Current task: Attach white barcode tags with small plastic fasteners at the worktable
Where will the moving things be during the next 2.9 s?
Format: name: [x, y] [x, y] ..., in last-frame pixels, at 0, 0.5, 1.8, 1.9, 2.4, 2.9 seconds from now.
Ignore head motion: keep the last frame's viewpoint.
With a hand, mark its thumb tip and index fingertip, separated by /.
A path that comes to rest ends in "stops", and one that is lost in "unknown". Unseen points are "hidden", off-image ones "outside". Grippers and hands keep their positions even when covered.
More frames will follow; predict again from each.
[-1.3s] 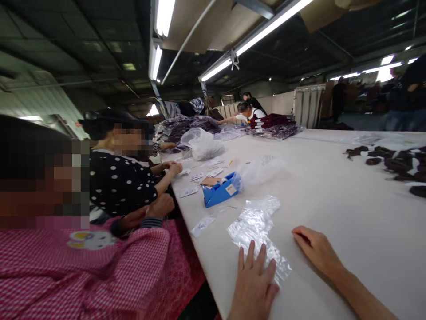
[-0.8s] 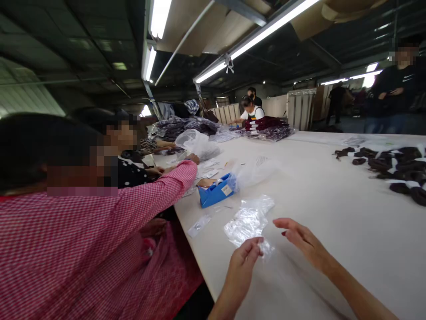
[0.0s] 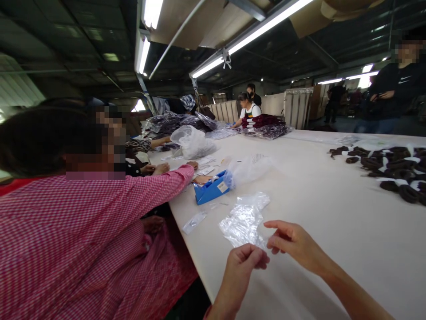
small clear plastic bag: [264, 248] [263, 250] [264, 257] [264, 257] [262, 263] [267, 261]
left hand: [262, 249]/[268, 259] [264, 252]/[268, 255] [267, 261]/[268, 268] [269, 260]/[270, 268] [263, 270]/[270, 273] [262, 258]/[268, 260]
right hand: [270, 239]/[264, 228] [267, 247]/[269, 256] [266, 260]/[266, 262] [267, 258]/[268, 264] [270, 281]/[269, 278] [273, 262]/[273, 274]

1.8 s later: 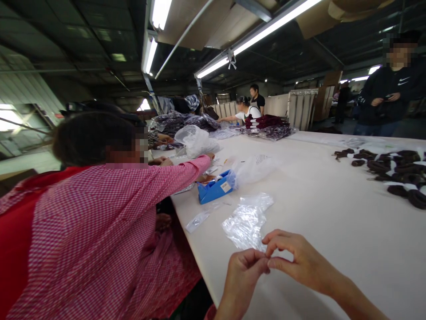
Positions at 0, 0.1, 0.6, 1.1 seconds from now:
left hand: [271, 262]/[271, 269] [273, 261]/[273, 270] [267, 271]/[274, 274] [265, 260]/[272, 262]
right hand: [270, 261]/[270, 264] [271, 259]/[272, 266] [274, 283]/[273, 280] [277, 264]/[276, 276]

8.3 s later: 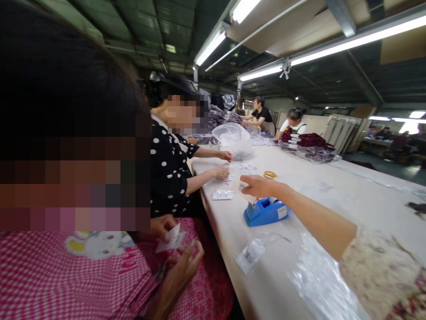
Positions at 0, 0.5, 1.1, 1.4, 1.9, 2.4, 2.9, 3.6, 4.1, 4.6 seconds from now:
left hand: [206, 244]/[214, 252] outside outside outside outside outside outside outside outside outside

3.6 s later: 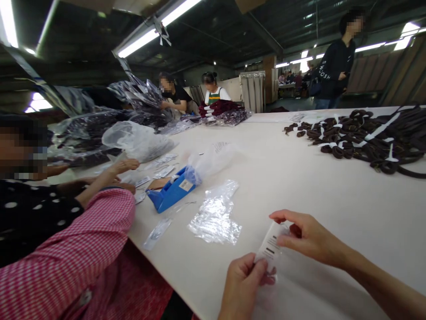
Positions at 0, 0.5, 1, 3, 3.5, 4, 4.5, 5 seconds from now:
white barcode tag with string: [272, 244] [275, 266] [271, 269] [174, 226] [159, 246] stops
small clear plastic bag: [268, 266] [275, 270] [271, 274] [176, 226] [159, 246] stops
left hand: [269, 259]/[274, 270] [272, 261]/[279, 280] [268, 256]/[278, 267] [174, 228]/[169, 229] [155, 260]/[164, 254] [214, 264]/[219, 261] [204, 263]/[206, 258] [236, 252]/[239, 251]
right hand: [281, 241]/[271, 222] [277, 242]/[275, 244] [274, 241]/[275, 250] unknown

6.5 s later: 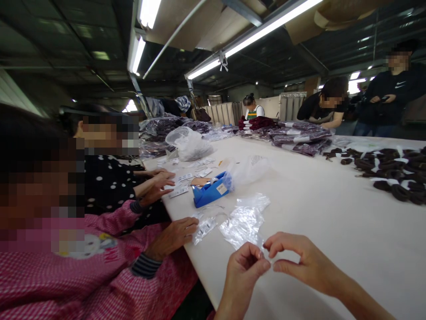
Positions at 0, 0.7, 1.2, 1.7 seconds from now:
small clear plastic bag: [264, 256] [265, 267] [269, 283] [266, 282]
left hand: [271, 263]/[261, 264] [264, 264]/[265, 272] [268, 278]/[274, 286] [269, 275]/[272, 284]
right hand: [275, 267]/[272, 265] [279, 291]/[271, 285] [281, 300]/[278, 300] [271, 289]/[275, 306]

